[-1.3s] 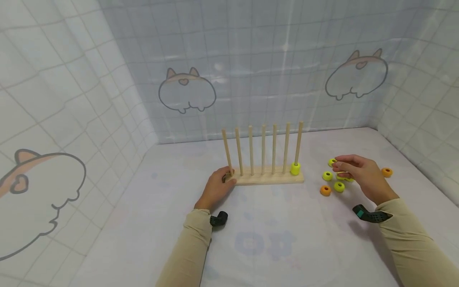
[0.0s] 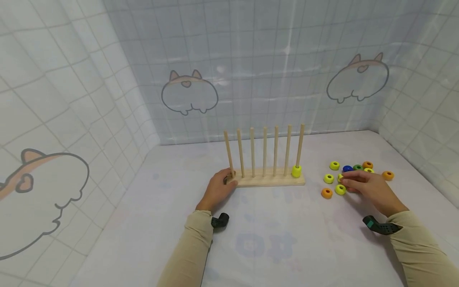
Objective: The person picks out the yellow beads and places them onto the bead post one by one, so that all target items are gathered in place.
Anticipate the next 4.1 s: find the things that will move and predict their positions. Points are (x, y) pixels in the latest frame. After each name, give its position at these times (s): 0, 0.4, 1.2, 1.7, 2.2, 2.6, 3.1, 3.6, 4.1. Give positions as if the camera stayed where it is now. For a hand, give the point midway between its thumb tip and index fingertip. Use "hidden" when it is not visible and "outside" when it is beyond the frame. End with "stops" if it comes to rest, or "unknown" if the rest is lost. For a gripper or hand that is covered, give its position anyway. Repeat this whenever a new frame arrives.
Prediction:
right hand: (338, 179) (338, 182) (335, 187) (335, 189) (335, 190) (334, 190) (334, 189) (332, 187) (333, 185)

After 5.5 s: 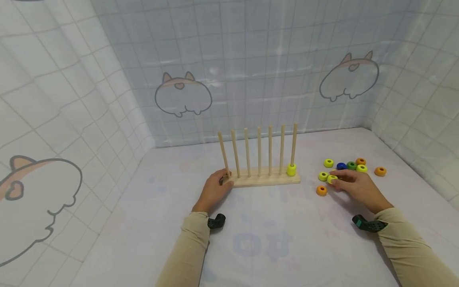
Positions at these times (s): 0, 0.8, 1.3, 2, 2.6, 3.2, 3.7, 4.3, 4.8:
yellow bead: (332, 179) (332, 177) (332, 177) (329, 177) (324, 176) (320, 172) (316, 164) (312, 155) (310, 147)
right hand: (326, 178) (326, 176) (325, 175) (322, 175) (318, 176) (314, 171) (311, 162) (306, 153) (304, 146)

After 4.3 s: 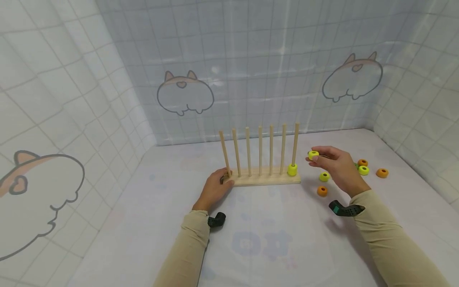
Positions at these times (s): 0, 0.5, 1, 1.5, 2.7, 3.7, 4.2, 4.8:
yellow bead: (313, 155) (311, 148) (311, 143) (308, 141) (307, 136) (308, 128) (309, 125) (306, 121)
right hand: (307, 154) (306, 147) (304, 142) (302, 139) (300, 133) (303, 127) (303, 122) (301, 120)

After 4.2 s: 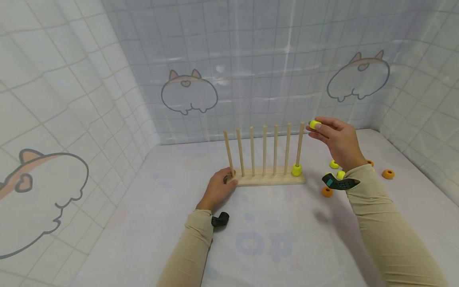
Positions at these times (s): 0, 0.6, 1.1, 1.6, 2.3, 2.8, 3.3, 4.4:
yellow bead: (315, 125) (312, 121) (310, 119) (307, 118) (306, 119) (304, 119) (303, 119) (302, 126)
right hand: (309, 122) (307, 120) (305, 117) (302, 116) stops

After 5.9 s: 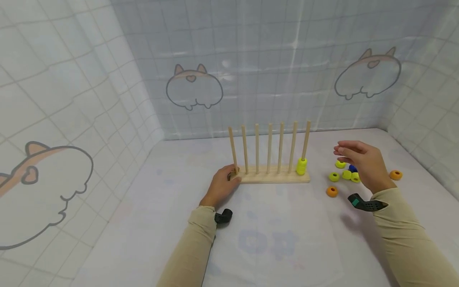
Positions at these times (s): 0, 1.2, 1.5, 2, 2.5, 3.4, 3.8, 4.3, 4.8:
right hand: (334, 146) (375, 154) (377, 159) (381, 163) (377, 168) (374, 174) (375, 174) (374, 172) (376, 168)

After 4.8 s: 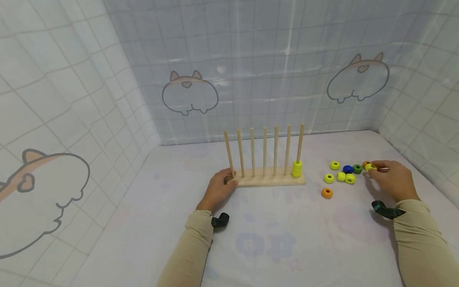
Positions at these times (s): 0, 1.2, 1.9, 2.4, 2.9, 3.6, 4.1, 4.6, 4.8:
yellow bead: (370, 167) (367, 163) (361, 162) (354, 161) (344, 162) (328, 162) (324, 161) (319, 160) (317, 158)
right hand: (368, 169) (364, 163) (357, 160) (349, 159) (338, 160) (322, 160) (317, 158) (313, 157) (311, 156)

